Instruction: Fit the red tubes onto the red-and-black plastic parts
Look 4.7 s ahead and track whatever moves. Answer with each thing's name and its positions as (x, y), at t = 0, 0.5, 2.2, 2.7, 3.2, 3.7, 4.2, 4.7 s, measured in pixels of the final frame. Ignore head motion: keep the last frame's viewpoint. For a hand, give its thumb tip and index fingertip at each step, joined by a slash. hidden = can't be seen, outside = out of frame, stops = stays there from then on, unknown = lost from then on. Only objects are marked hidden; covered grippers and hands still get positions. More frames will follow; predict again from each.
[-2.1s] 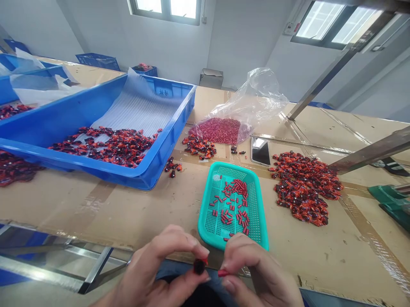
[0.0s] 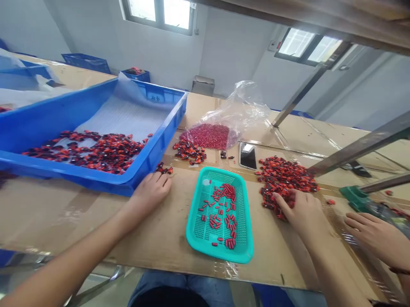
red-and-black plastic part: hidden (185, 226) hidden hidden (289, 209) hidden hidden hidden
red-and-black plastic part: hidden hidden hidden hidden hidden hidden (178, 227) (189, 250)
left hand: (169, 182)/(170, 186) (194, 228)/(193, 224) unknown

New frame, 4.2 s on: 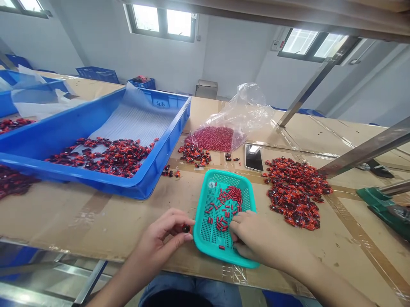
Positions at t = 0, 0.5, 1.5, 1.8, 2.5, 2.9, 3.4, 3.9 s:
red-and-black plastic part: (184, 229) (196, 251) (215, 293) (226, 305) (304, 204) hidden hidden hidden
red-and-black plastic part: hidden hidden hidden hidden hidden hidden (184, 210) (192, 253)
left hand: (190, 231)/(196, 226) (199, 255)/(197, 243) unknown
right hand: (239, 238)/(237, 242) (223, 248)/(225, 252) outside/(203, 276) outside/(213, 298) (291, 195)/(297, 203) (234, 230)/(239, 234) (237, 226)/(233, 236) (214, 275)/(218, 271)

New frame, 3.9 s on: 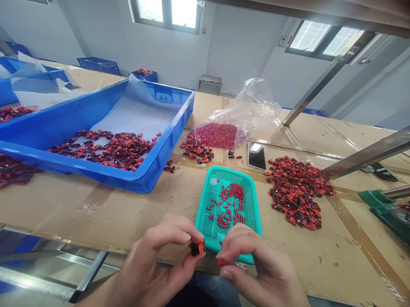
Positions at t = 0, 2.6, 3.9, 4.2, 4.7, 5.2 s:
red-and-black plastic part: hidden (201, 226) (230, 289) (235, 247) (298, 201) hidden
left hand: (192, 251)/(193, 240) (204, 228)/(200, 221) unknown
right hand: (218, 271)/(223, 267) (291, 164)/(285, 161) outside/(217, 298) (237, 250)/(226, 248) (288, 194)/(288, 190) (245, 215)/(244, 208)

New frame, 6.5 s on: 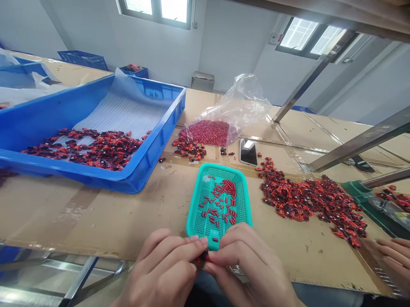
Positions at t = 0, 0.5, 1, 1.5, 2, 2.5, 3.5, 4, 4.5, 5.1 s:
red-and-black plastic part: (204, 255) (212, 266) (254, 217) (271, 195) hidden hidden hidden hidden hidden hidden
red-and-black plastic part: hidden hidden hidden hidden hidden (184, 231) (197, 265) (207, 292) (255, 231) (280, 200)
left hand: (191, 252)/(197, 276) (196, 265)/(193, 306) (209, 274)/(229, 274) (179, 165)/(176, 159) (182, 184)/(188, 183) (179, 223)/(189, 220) unknown
right hand: (211, 259)/(214, 267) (203, 282)/(203, 262) (223, 262)/(213, 257) (265, 190)/(267, 190) (227, 196)/(224, 195) (218, 205)/(214, 208) (199, 263)/(210, 258) (215, 293)/(208, 298) (224, 267)/(210, 267) (268, 193)/(268, 191)

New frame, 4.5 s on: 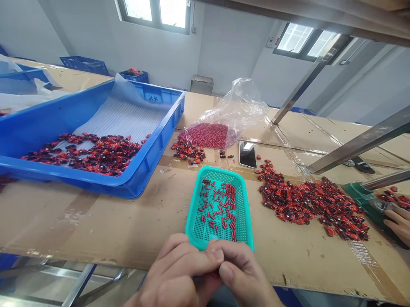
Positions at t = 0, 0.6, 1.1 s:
red-and-black plastic part: (254, 237) (280, 203) hidden
left hand: (210, 261)/(216, 279) (221, 186)/(219, 180) (215, 191)/(215, 192)
right hand: (221, 275)/(209, 275) (267, 197)/(267, 194) (226, 212)/(225, 216)

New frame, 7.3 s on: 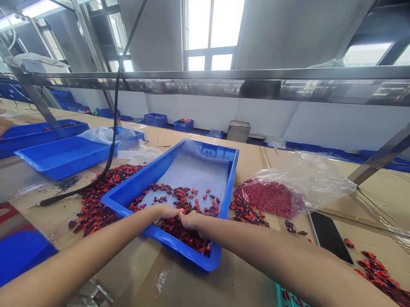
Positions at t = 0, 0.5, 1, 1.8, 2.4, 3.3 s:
handful of red-and-black plastic parts: (174, 223) (176, 223) (177, 221) (197, 183) (250, 205) (231, 257)
right hand: (180, 214)/(186, 213) (180, 213)/(185, 212) (177, 207)/(182, 205) (197, 175)/(199, 172) (251, 197)/(250, 191) (237, 250)/(232, 243)

